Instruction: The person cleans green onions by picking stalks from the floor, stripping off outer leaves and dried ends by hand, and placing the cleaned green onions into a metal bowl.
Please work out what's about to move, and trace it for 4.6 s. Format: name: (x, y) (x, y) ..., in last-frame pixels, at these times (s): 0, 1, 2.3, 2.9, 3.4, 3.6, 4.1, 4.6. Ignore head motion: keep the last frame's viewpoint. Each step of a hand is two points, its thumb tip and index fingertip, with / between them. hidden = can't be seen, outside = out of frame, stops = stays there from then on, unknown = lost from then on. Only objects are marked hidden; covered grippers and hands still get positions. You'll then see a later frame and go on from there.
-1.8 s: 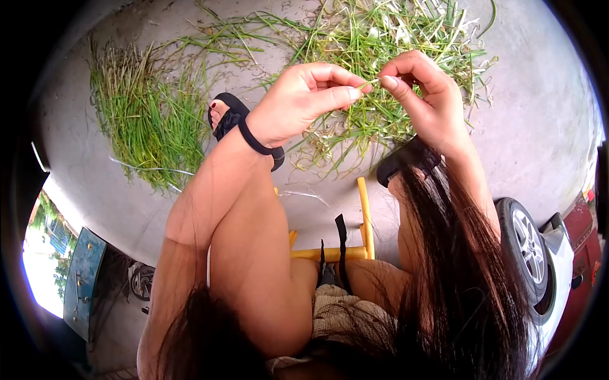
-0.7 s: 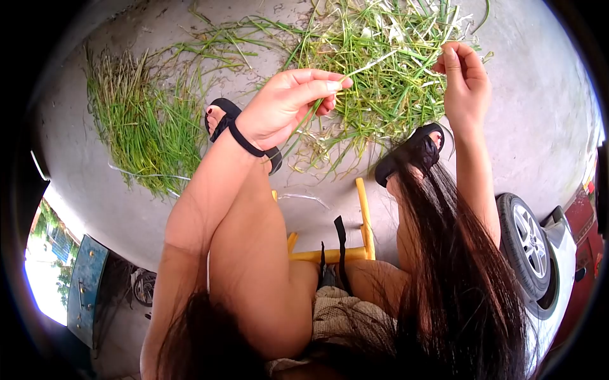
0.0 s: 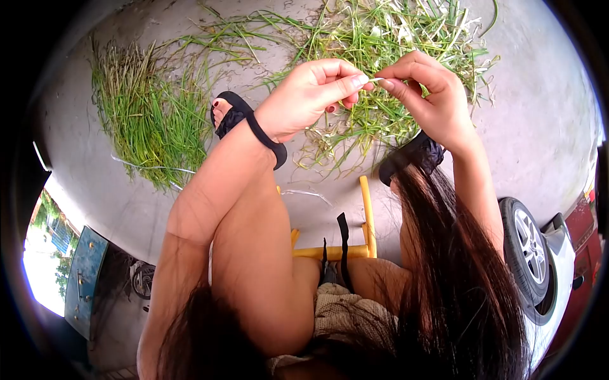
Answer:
left hand: (361, 81)/(369, 87) (353, 93)/(353, 88) (355, 93)/(357, 88) (362, 92)/(363, 84) (356, 94)/(355, 86) (360, 94)/(359, 87) (360, 93)/(360, 87) (354, 92)/(357, 85)
right hand: (389, 84)/(387, 78) (372, 95)/(372, 86) (400, 69)/(397, 56) (388, 82)/(388, 77) (377, 87)/(378, 80) (380, 77)/(374, 81) (387, 84)/(385, 73) (403, 72)/(402, 62)

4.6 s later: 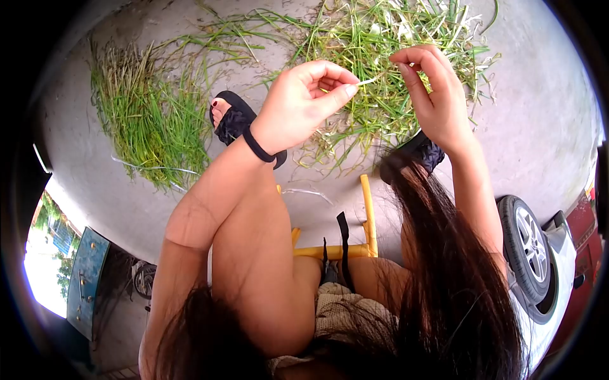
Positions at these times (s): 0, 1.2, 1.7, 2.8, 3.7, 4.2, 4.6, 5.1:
thin green onion: (350, 86) (307, 89) (283, 74) (299, 89) (284, 74) hidden hidden hidden
left hand: (353, 91)/(356, 84) (302, 49)/(316, 59) (250, 22)/(260, 27) (259, 24)/(275, 29) (244, 37)/(272, 17) (168, 116)/(156, 115) (144, 100)/(123, 99) (160, 116)/(142, 110)
right hand: (403, 70)/(402, 60) (403, 44)/(422, 17) (325, 87)/(303, 94) (325, 92)/(301, 112) (290, 98)/(300, 117) unknown

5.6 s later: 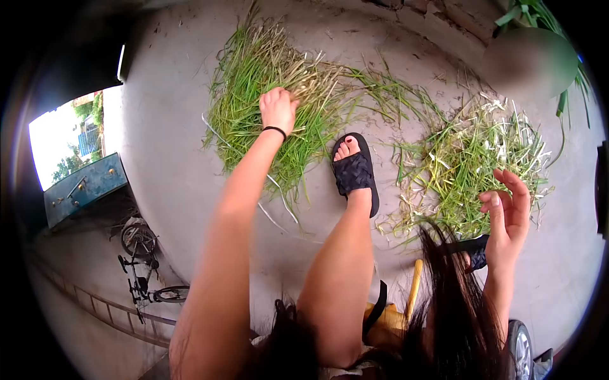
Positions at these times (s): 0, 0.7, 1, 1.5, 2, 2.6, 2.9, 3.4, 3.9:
bunch of untrimmed green onions: (284, 99) (488, 144) (504, 163) stops
slender green onion with white stem: hidden hidden hidden (458, 133) (471, 181) (496, 214) (495, 207) (496, 218) (500, 220)
left hand: (296, 100)/(287, 95) (481, 141)/(494, 119) (440, 133)/(444, 119) (459, 140)/(454, 132) (479, 170)/(471, 162) (496, 188)/(491, 179) (498, 207)/(497, 202) (502, 217)/(502, 204) (504, 216)/(504, 211)
right hand: (495, 197)/(507, 173) (503, 220)/(506, 206) (495, 213)/(496, 203) (501, 211)/(499, 204) (506, 180)/(498, 178) (522, 199)/(515, 189) (519, 203)/(511, 192) (523, 205)/(519, 199) (534, 209)/(536, 206)

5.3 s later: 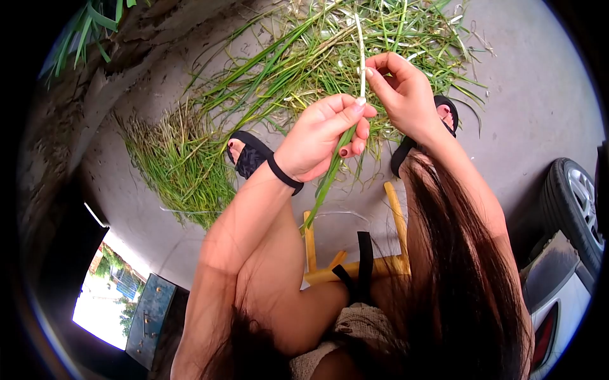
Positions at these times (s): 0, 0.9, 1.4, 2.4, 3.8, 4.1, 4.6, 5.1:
slender green onion with white stem: (358, 116) (361, 121) (365, 123) (361, 111) (314, 109) (292, 101) (270, 99) (229, 84)
left hand: (359, 101)/(372, 113) (360, 114)/(369, 133) (364, 121)/(371, 136) (356, 105)/(368, 126) (288, 71)/(303, 74) (247, 65)/(260, 65) (225, 72)/(238, 71) (241, 61)/(239, 81)
right hand: (367, 73)/(368, 70) (436, 46)/(429, 45) (407, 52)/(403, 57) (371, 83)/(369, 83) (340, 109)/(347, 106) (345, 112)/(331, 112) (346, 131)/(328, 134) (380, 98)/(377, 66)

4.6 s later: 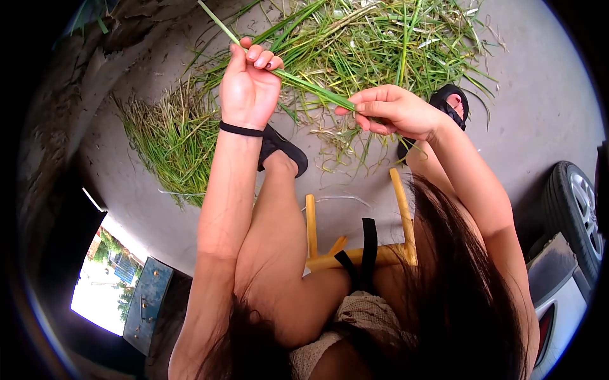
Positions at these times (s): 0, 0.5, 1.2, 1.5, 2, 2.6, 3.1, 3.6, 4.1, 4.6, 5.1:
slender green onion with white stem: (281, 73) (236, 57) (266, 40) (294, 87) (299, 87) (317, 84) (315, 88) (321, 92) (327, 89) (329, 88) (333, 85)
thick green onion with long leaves: hidden hidden (291, 33) (332, 65) (336, 73) (350, 73) (350, 85) (359, 88) (362, 83) (364, 82) (355, 93)
left hand: (232, 44)/(247, 43) (250, 34)/(247, 55) (298, 36)/(287, 32) (327, 86)/(320, 84) (334, 87)/(326, 82) (337, 79)/(344, 85) (348, 85)/(349, 86) (354, 93)/(353, 94) (362, 89)/(358, 90) (365, 90)/(360, 94) (355, 81)/(368, 90)
right hand: (361, 111)/(341, 113) (393, 80)/(392, 48) (389, 60)/(388, 48) (343, 44)/(339, 33) (363, 55)/(344, 49) (366, 60)/(363, 60) (398, 29)/(396, 29) (471, 20)/(472, 16) (387, 56)/(380, 54) (384, 59)/(374, 56) (394, 42)/(397, 38)

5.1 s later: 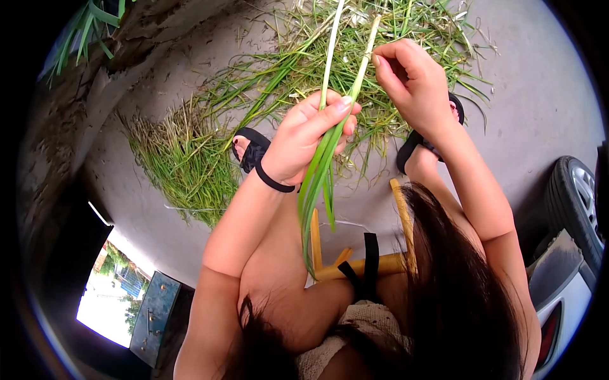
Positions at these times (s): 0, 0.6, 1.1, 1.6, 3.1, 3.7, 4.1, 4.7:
slender green onion with white stem: (323, 106) (321, 111) (333, 112) (338, 114) (336, 116) (312, 113) (309, 115) (303, 110)
thick green onion with long leaves: (344, 112) (346, 117) (358, 115) (361, 117) (352, 116) (337, 110) (335, 109) (343, 96)
left hand: (343, 101)/(356, 108) (339, 118)/(347, 126) (352, 116)/(359, 125) (354, 117)/(367, 125) (349, 101)/(362, 117) (325, 86)/(339, 95) (324, 85)/(329, 98) (326, 89)/(329, 87)
right hand: (379, 59)/(382, 54) (453, 23)/(449, 32) (436, 19)/(429, 24) (416, 39)/(387, 39) (353, 90)/(354, 98) (345, 132)/(345, 129) (353, 125)/(350, 108) (352, 110)/(348, 96)

